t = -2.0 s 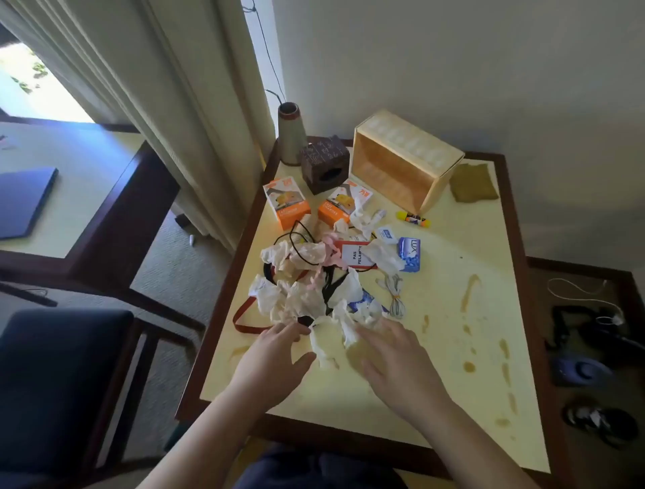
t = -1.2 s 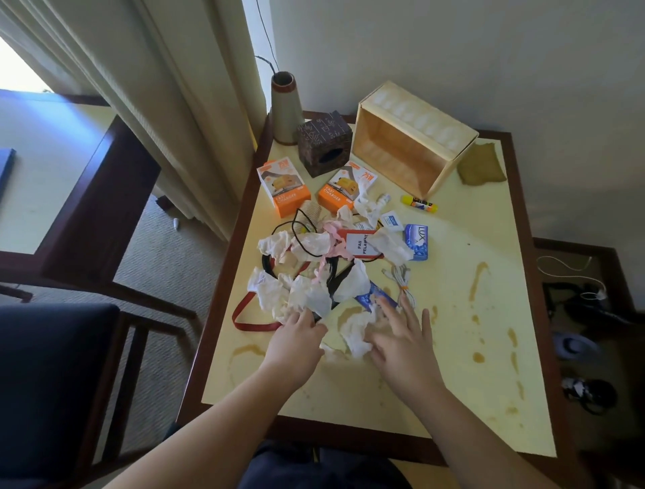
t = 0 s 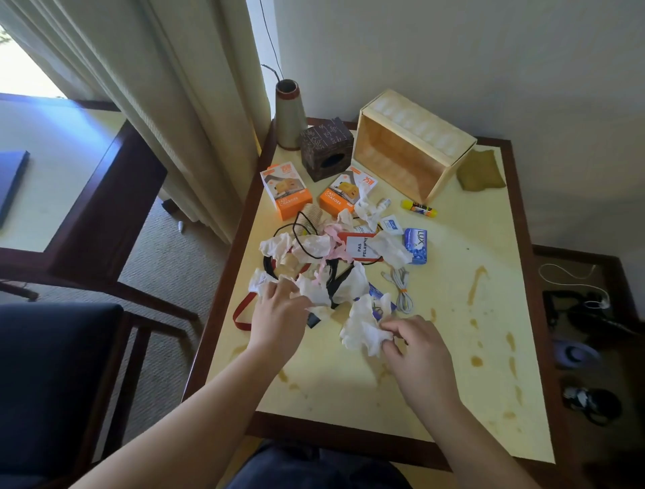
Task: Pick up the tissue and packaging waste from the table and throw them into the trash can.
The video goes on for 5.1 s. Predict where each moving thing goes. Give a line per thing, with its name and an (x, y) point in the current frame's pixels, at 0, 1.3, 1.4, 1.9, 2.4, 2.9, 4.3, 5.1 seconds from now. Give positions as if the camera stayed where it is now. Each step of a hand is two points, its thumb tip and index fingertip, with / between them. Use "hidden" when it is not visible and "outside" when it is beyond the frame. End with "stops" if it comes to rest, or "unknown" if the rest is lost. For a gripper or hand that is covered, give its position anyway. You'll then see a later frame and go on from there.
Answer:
crumpled white tissue: (364, 326) (165, 449) (127, 480) (151, 469) (183, 428) hidden hidden hidden
stained white tissue: (300, 292) (94, 466) outside (115, 484) (179, 438) hidden hidden hidden
crumpled white tissue: (262, 282) (262, 282) (262, 282) (262, 282) (262, 282) (262, 282) (285, 304) (271, 313)
left hand: (301, 314)/(309, 307) outside outside outside (178, 445)/(175, 437) outside (288, 316)/(294, 279) (264, 320)/(270, 308)
right hand: (389, 345)/(382, 332) (202, 450)/(181, 446) (166, 474)/(146, 472) (166, 461)/(162, 460) (201, 443)/(193, 427) (125, 447)/(115, 434) (355, 309)/(350, 288) (359, 302)/(355, 299)

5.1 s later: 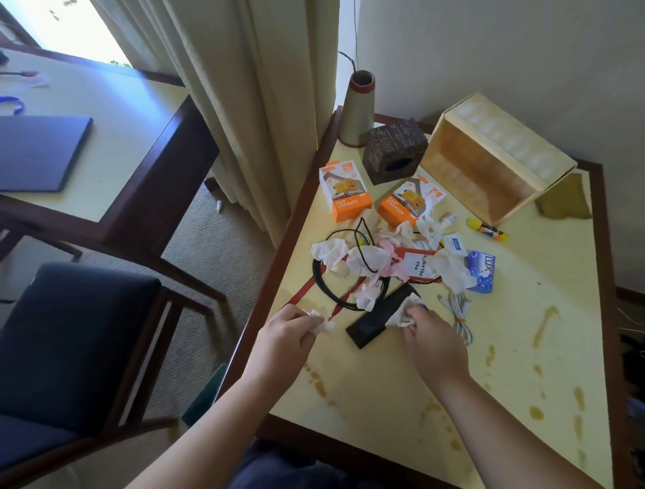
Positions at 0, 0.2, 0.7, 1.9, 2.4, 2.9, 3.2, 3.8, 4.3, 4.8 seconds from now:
crumpled white tissue: (319, 324) (317, 322) (266, 363) (180, 422) hidden hidden hidden hidden hidden hidden
crumpled white tissue: (404, 314) (404, 319) (347, 353) (209, 405) hidden hidden hidden hidden hidden hidden
crumpled white tissue: (329, 251) (329, 251) (329, 251) (329, 251) (329, 251) (329, 251) (329, 251) (329, 251) (337, 254) (331, 264)
crumpled pink tissue: (391, 257) (391, 257) (391, 257) (391, 257) (391, 257) (391, 257) (391, 257) (391, 257) (383, 270) (393, 263)
left hand: (313, 331)/(321, 319) (309, 331)/(317, 318) (259, 377)/(259, 363) (174, 430)/(176, 420) (163, 450)/(161, 439) (206, 416)/(212, 401) (326, 332)/(329, 327) (340, 277)/(338, 260) (350, 269)/(339, 241) (322, 262)/(329, 258)
right hand: (414, 326)/(409, 322) (414, 329)/(407, 327) (358, 367)/(348, 355) (204, 427)/(205, 413) (186, 453)/(183, 445) (305, 394)/(302, 364) (416, 350)/(410, 324) (375, 314)/(369, 286) (377, 309)/(374, 304) (401, 287)/(405, 258)

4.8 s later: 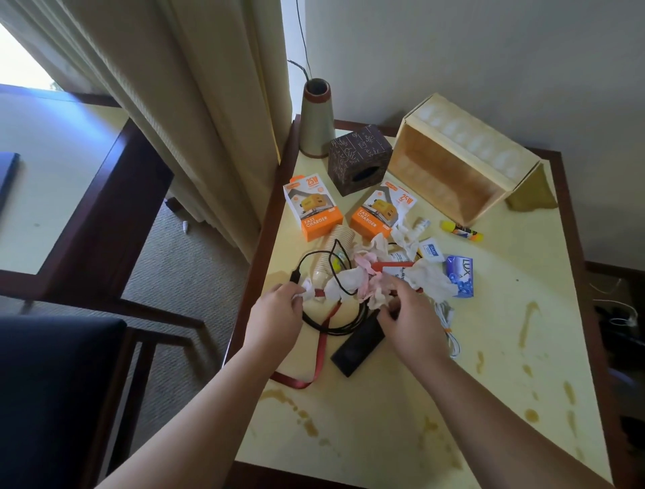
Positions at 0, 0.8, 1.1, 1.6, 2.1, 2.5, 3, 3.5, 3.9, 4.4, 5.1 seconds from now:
crumpled white tissue: (306, 290) (345, 287) (345, 305) (306, 354) outside outside (162, 476) hidden hidden hidden hidden
crumpled pink tissue: (371, 279) (378, 300) (388, 317) (371, 347) (244, 454) outside (201, 451) hidden hidden hidden hidden
small white tissue scrap: (377, 248) (377, 248) (377, 248) (377, 248) (377, 248) (377, 248) (377, 248) (377, 248) (377, 248) (377, 248) (366, 255)
left hand: (296, 291)/(303, 285) (339, 295)/(336, 286) (335, 311)/(334, 307) (293, 376)/(294, 376) outside outside outside outside outside (353, 390)/(355, 392) (389, 286)/(384, 262)
right hand: (382, 308)/(383, 276) (394, 320)/(394, 312) (405, 347)/(406, 337) (389, 373)/(387, 363) (264, 474)/(258, 463) outside (202, 476)/(199, 471) outside outside (462, 376)/(454, 350) (433, 298)/(436, 288)

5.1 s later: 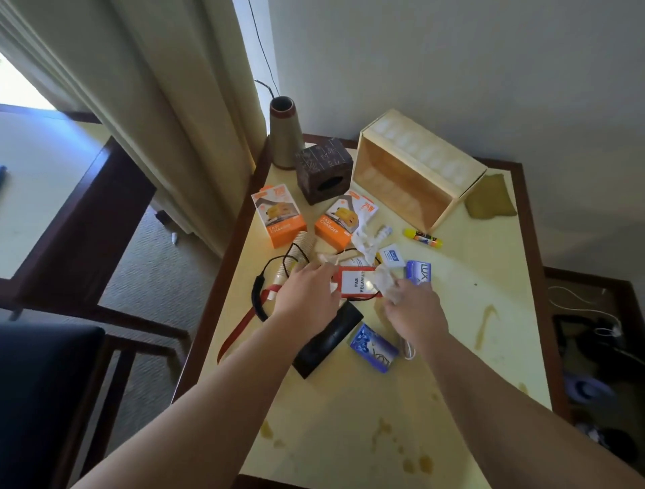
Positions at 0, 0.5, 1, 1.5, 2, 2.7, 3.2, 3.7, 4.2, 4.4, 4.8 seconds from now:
small white tissue scrap: (331, 261) (334, 261) (327, 270) (293, 295) (308, 317) outside outside (160, 465) hidden hidden hidden
crumpled white tissue: (385, 283) (374, 262) (348, 250) (378, 273) (374, 345) outside outside (177, 467) hidden hidden hidden
left hand: (339, 287)/(336, 265) (324, 282)/(330, 271) (320, 279)/(323, 278) (292, 319)/(291, 312) (306, 351)/(306, 342) outside outside (149, 486)/(152, 487) outside outside outside
right hand: (389, 300)/(394, 291) (387, 277)/(386, 269) (363, 253)/(361, 250) (401, 281)/(392, 267) (392, 351)/(384, 333) outside outside (175, 480)/(175, 466) outside outside outside/(220, 475)

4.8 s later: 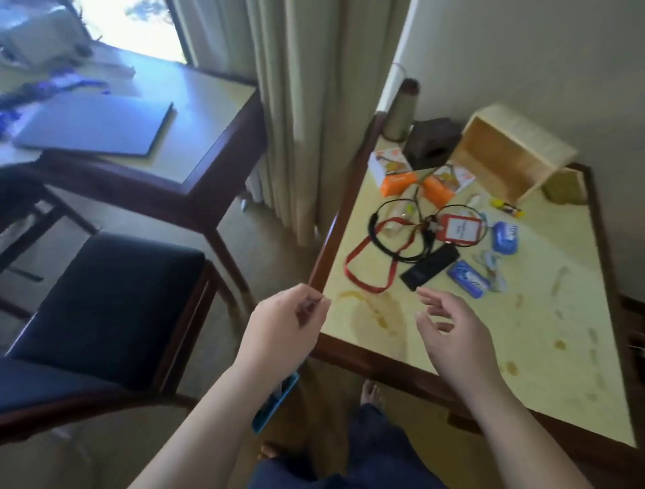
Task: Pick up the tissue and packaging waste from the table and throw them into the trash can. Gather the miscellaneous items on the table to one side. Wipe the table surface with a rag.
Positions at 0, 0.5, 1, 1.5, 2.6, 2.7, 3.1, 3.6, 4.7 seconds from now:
blue Lux soap bar: (468, 278) (468, 278) (464, 268) (491, 201) (479, 207) stops
blue Lux soap bar: (505, 237) (505, 237) (505, 237) (505, 237) (509, 218) stops
coiled white cable: (492, 270) (492, 270) (492, 270) (492, 270) (492, 270) (492, 270) (494, 261) (488, 196) (481, 200)
flat black rectangular case: (430, 266) (430, 266) (430, 266) (430, 266) (430, 266) (430, 266) (441, 260) (432, 256) (432, 241)
left hand: (327, 301)/(327, 300) (413, 268)/(406, 265) (397, 271)/(392, 268) (431, 167)/(430, 168) (425, 204)/(422, 182) (426, 208)/(421, 180) (451, 269)/(440, 244) (421, 258)/(429, 235) (461, 283)/(453, 261)
right hand: (419, 311)/(416, 290) (476, 296)/(474, 272) (463, 275)/(468, 252) (487, 201)/(495, 191) (508, 221)/(518, 212) (511, 223)/(522, 217) (500, 274)/(501, 270) (492, 200)/(493, 194) (547, 231)/(557, 216)

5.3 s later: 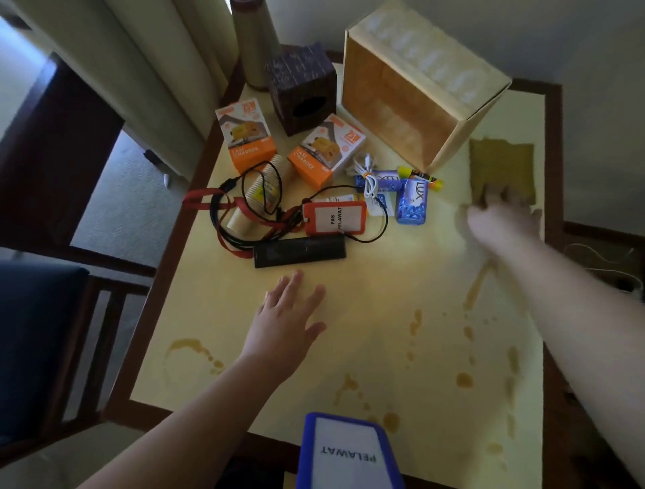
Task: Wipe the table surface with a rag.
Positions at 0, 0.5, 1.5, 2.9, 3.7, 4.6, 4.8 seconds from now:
olive-yellow rag: (502, 173) (361, 311) (150, 277) (222, 364) (345, 308) (273, 361) (313, 345)
left hand: (323, 320)/(321, 279) (316, 320)/(314, 284) (116, 416)/(97, 374) (163, 361)/(172, 337) (209, 359)/(209, 325) (189, 363)/(188, 334) (242, 352)/(248, 330)
right hand: (473, 205)/(489, 188) (351, 346)/(357, 318) (166, 282)/(168, 246) (234, 366)/(242, 325) (338, 308)/(358, 278) (299, 366)/(286, 326) (310, 345)/(323, 306)

